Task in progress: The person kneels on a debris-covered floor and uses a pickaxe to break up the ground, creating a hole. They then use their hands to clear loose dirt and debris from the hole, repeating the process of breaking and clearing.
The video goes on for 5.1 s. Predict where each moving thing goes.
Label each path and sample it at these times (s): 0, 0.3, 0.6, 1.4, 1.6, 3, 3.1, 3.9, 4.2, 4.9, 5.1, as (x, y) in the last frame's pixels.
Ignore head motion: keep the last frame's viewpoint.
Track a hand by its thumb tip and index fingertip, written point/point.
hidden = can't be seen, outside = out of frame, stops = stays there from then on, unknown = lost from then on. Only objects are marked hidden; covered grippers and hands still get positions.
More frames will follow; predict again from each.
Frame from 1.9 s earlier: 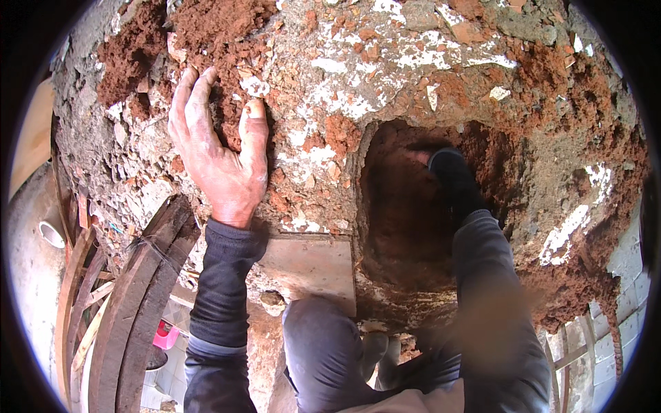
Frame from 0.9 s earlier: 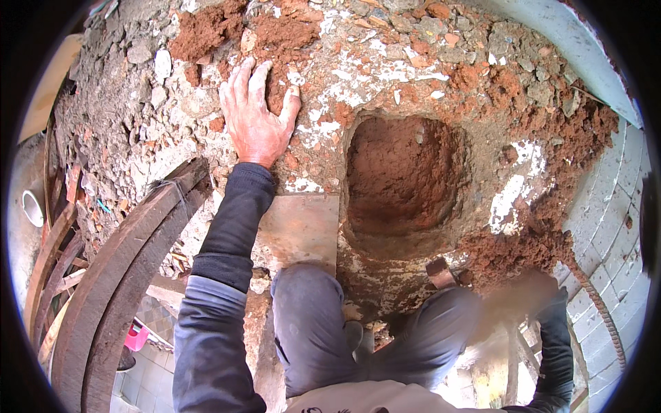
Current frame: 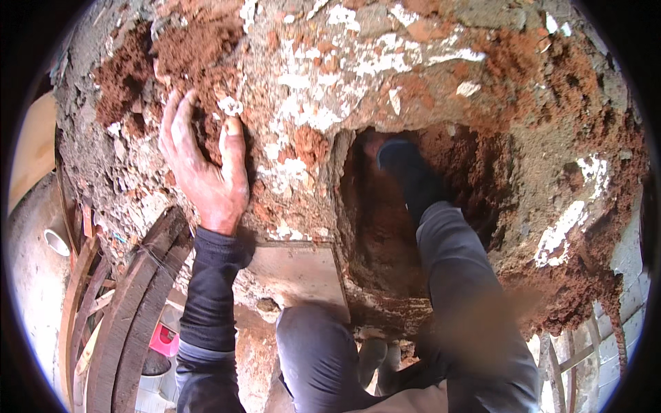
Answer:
left hand: (235, 120)/(196, 90) (234, 125)/(194, 94) (232, 126)/(191, 96) (234, 125)/(192, 94) (232, 129)/(190, 99) (248, 119)/(202, 89) (244, 121)/(199, 92) (244, 122)/(198, 92) (248, 117)/(204, 88) stops
right hand: (371, 146)/(373, 142) (372, 152)/(375, 147) (374, 143)/(376, 139) (371, 164)/(374, 158) (370, 165)/(373, 158) (385, 163)/(396, 162) (378, 153)/(389, 151) (380, 182)/(387, 180) (404, 229)/(410, 223) (418, 179)/(423, 168) (403, 153)/(406, 140)

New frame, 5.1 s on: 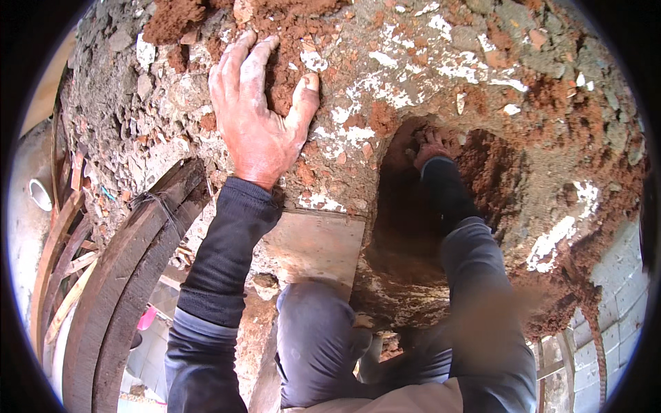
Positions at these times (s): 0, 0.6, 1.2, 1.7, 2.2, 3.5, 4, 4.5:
left hand: (320, 77)/(288, 36) (310, 78)/(277, 37) (311, 79)/(279, 35) (321, 76)/(287, 36) (313, 75)/(278, 36) (325, 78)/(296, 32) (279, 65)/(240, 31) (429, 378)/(438, 339)
right hand: (416, 154)/(421, 143) (390, 169)/(398, 157) (406, 190)/(415, 174) (420, 249)/(430, 219) (485, 270)/(491, 261) (395, 195)/(402, 195) (514, 352)/(515, 339) (542, 362)/(554, 353)

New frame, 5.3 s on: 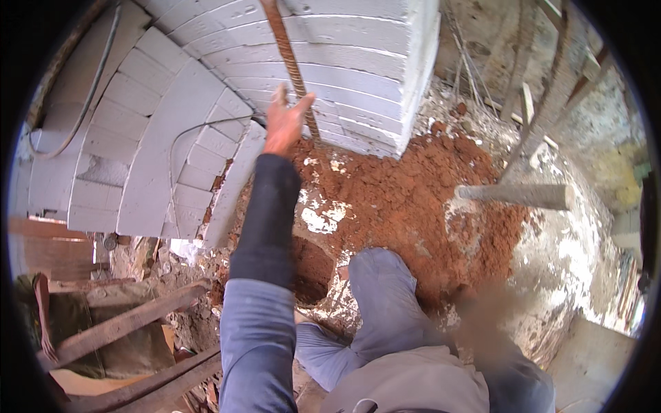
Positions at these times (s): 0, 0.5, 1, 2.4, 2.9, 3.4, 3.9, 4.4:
rusty rebar crowbar: (294, 74) (272, 120) (230, 284) (291, 386) (296, 388) (292, 368) (299, 364) (266, 390)
left hand: (315, 95)/(294, 91) (293, 110)/(298, 146) (268, 217)/(310, 248) (328, 342)/(356, 360) (321, 347)/(350, 362) (301, 323)/(326, 343) (327, 323)/(351, 343) (296, 352)/(328, 368)
right hand: (451, 294)/(459, 288) (420, 245)/(423, 238) (436, 213)/(437, 204) (471, 274)/(477, 283) (481, 276)/(480, 273) (499, 276)/(499, 262) (483, 282)/(484, 269) (468, 293)/(469, 280)

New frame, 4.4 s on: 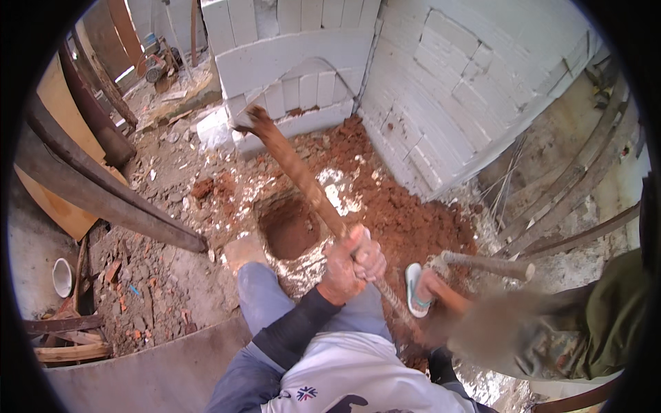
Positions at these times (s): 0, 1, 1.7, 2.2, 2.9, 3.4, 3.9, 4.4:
rusty rebar crowbar: (333, 219) (260, 163) (307, 216) (305, 210) (311, 239) (301, 220) (310, 233) (301, 241)
left hand: (347, 223)/(357, 256) (284, 153)/(287, 175) (330, 220)/(323, 212) (335, 211)/(327, 214) (330, 246)/(326, 241) (320, 226)/(317, 226) (330, 242)/(328, 243) (330, 244)/(325, 247)
right hand: (412, 319)/(415, 312) (383, 181)/(392, 155) (318, 191)/(311, 193) (310, 188)/(313, 199) (301, 225)/(304, 233) (292, 203)/(293, 210) (298, 227)/(304, 231) (309, 249)/(315, 253)

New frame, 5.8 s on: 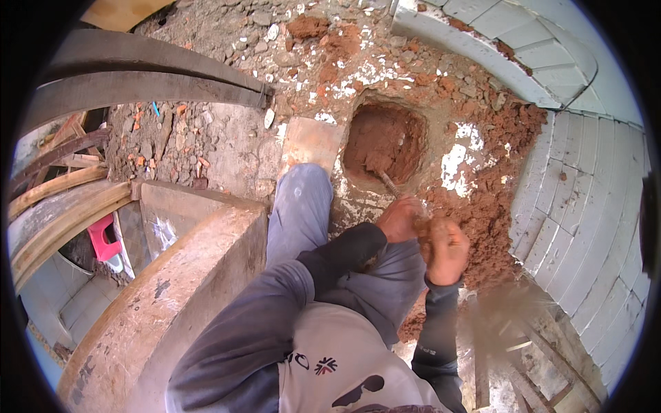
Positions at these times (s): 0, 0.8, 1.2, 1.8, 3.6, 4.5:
rusty rebar crowbar: (409, 210) (572, 278) (552, 334) (592, 204) (267, 68) (571, 341)
left hand: (421, 229)/(423, 219) (585, 291)/(582, 282) (510, 275)/(527, 261) (563, 229)/(553, 224) (429, 87)/(437, 181) (597, 322)/(553, 327)

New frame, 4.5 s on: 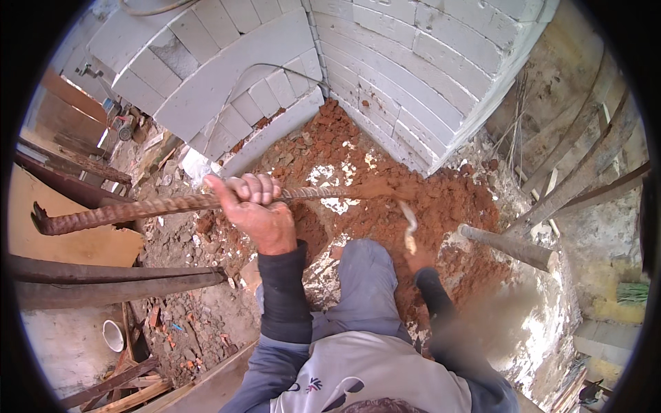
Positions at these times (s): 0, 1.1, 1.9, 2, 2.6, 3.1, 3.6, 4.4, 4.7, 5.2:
rusty rebar crowbar: (207, 201) (215, 197) (291, 228) (291, 229) (272, 214) (276, 219) (260, 209) (273, 221) (274, 216) (290, 231)
small hand trowel: (410, 227) (393, 221) (393, 221) (393, 221) (393, 221) (393, 221) (393, 221) hidden hidden hidden
left hand: (207, 182)/(246, 197) (248, 188)/(261, 211) (278, 233)/(264, 226) (255, 254)/(248, 252) (254, 255)/(244, 263) stops
right hand: (405, 251)/(415, 239) (386, 197)/(387, 181) (300, 197)/(301, 198) (297, 207)/(298, 208) (270, 184)/(270, 191) (275, 211)/(277, 213) (259, 178)/(260, 182) (274, 198)/(279, 204) (272, 199)/(280, 205) (298, 222)/(302, 224)

